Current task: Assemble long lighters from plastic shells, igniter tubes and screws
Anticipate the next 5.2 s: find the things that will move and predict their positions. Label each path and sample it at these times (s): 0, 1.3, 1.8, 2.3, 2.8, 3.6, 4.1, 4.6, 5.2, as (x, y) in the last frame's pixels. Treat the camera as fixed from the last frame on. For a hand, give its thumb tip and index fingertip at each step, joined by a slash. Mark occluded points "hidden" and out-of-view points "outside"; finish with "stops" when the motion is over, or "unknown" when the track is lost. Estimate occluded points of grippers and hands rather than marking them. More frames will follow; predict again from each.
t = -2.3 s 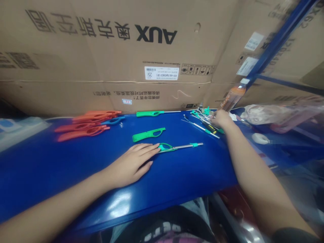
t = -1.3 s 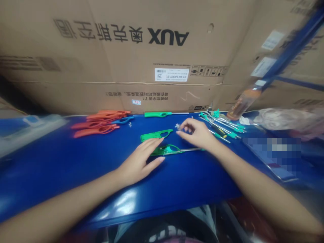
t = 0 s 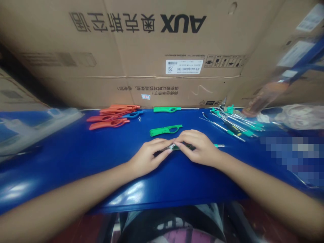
left hand: (171, 151)/(179, 142) (169, 147)/(171, 141) (169, 148)/(171, 144) stops

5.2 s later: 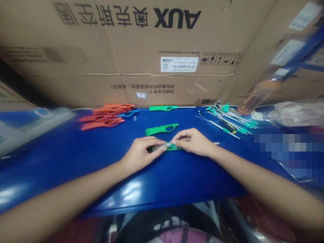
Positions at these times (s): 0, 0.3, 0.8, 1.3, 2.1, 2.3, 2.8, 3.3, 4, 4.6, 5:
right hand: (171, 143)/(172, 145) (169, 143)/(172, 145) (170, 143)/(171, 146) (172, 142)/(172, 143) (169, 143)/(172, 145) (169, 143)/(172, 145) (171, 141)/(173, 143) (171, 141)/(172, 143) (178, 152)/(167, 141) (180, 150)/(170, 142) (182, 149)/(171, 142)

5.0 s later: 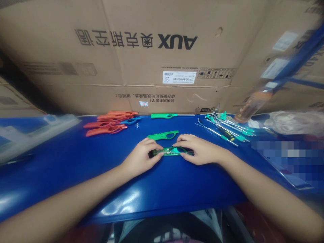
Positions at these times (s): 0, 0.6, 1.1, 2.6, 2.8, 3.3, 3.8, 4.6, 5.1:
left hand: (163, 153)/(164, 151) (163, 154)/(166, 152) (163, 154)/(167, 153) (164, 157)/(167, 151) (166, 163)/(175, 153) (166, 162)/(176, 155) (164, 160)/(175, 159) (163, 157)/(168, 154) (162, 154)/(164, 150)
right hand: (182, 155)/(172, 148) (183, 154)/(173, 148) (181, 154)/(172, 148) (182, 151)/(178, 151) (181, 152)/(179, 152) (189, 151)/(184, 152) (189, 155)/(186, 158) (191, 155)/(193, 155) (192, 150)/(195, 151)

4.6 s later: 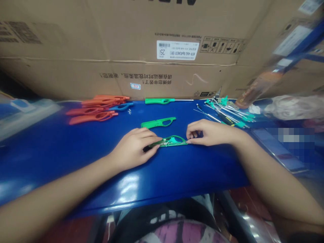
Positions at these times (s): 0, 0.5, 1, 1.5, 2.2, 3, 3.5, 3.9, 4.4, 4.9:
green lighter body with metal igniter tube: (173, 141) (174, 136) (173, 136) (170, 135) (172, 137) (169, 136) (169, 137) (168, 137) (165, 137) (165, 137)
green plastic half shell cover: (158, 123) (158, 123) (158, 123) (160, 122) (168, 133) (167, 135) (166, 136) (166, 136) (163, 136) (163, 136)
left hand: (158, 146)/(163, 142) (157, 143)/(159, 138) (155, 141)/(156, 139) (148, 128)/(152, 125) (157, 131)/(159, 130) (159, 142)/(160, 133) (159, 144)/(160, 135) (159, 143)/(160, 135) (157, 143)/(157, 137) (161, 143)/(158, 139)
right hand: (189, 142)/(191, 143) (190, 138)/(193, 138) (190, 136)/(193, 138) (188, 135)/(183, 131) (178, 140)/(172, 127) (176, 140)/(172, 132) (176, 141)/(171, 130) (175, 141)/(170, 130) (174, 140)/(168, 130) (173, 139)/(172, 135)

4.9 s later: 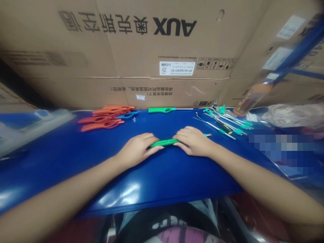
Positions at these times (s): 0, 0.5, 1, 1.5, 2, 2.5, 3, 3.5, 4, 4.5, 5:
green lighter body with metal igniter tube: (167, 143) (167, 145) (171, 141) (168, 139) (166, 145) (166, 152) (167, 145) (169, 142) (173, 139) stops
green plastic half shell cover: (165, 142) (165, 144) (168, 139) (165, 139) (163, 145) (163, 152) (164, 145) (166, 141) (169, 139) (170, 140) (170, 141)
black and yellow screwdriver: (225, 128) (225, 128) (225, 128) (225, 128) (225, 128) (225, 128) (225, 128) (225, 128) (225, 128) (226, 122) (227, 116)
left hand: (163, 148)/(160, 145) (164, 149)/(162, 147) (161, 146)/(159, 142) (159, 139)/(156, 147) (164, 153)/(167, 141) (166, 157)/(169, 153) (164, 152)/(167, 145) (160, 147)/(164, 139) (160, 144)/(161, 137) (158, 145)/(159, 138) (158, 145)/(160, 138)
right hand: (174, 145)/(173, 141) (174, 147)/(174, 145) (178, 143)/(180, 138) (178, 139)/(174, 132) (174, 148)/(167, 139) (171, 156)/(170, 150) (178, 145)/(175, 142) (179, 143)/(184, 142) (184, 138)/(189, 138) (220, 128)/(223, 125) (222, 121)/(226, 119)

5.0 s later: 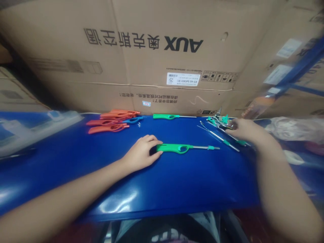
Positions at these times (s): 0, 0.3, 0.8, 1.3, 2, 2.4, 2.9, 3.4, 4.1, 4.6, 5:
black and yellow screwdriver: (230, 126) (234, 115) (223, 119) (229, 115) (185, 125) (153, 129) (149, 128) (148, 126) (150, 126) (151, 125) (152, 123)
left hand: (162, 151)/(164, 144) (163, 152)/(165, 146) (163, 154)/(165, 148) (164, 155)/(166, 149) (166, 156)/(167, 148) (165, 158)/(168, 151) (165, 159)/(167, 152) (160, 148)/(161, 143) (138, 125)/(137, 124) (137, 125)/(137, 126) (137, 126)/(137, 127)
right hand: (226, 131)/(229, 129) (230, 112)/(236, 116) (228, 103)/(225, 115) (219, 117)/(223, 118) (187, 123)/(187, 125) (150, 132)/(147, 130) (150, 130)/(148, 126) (150, 128)/(148, 123) (152, 128)/(150, 124) (153, 126)/(152, 123) (155, 125)/(153, 121)

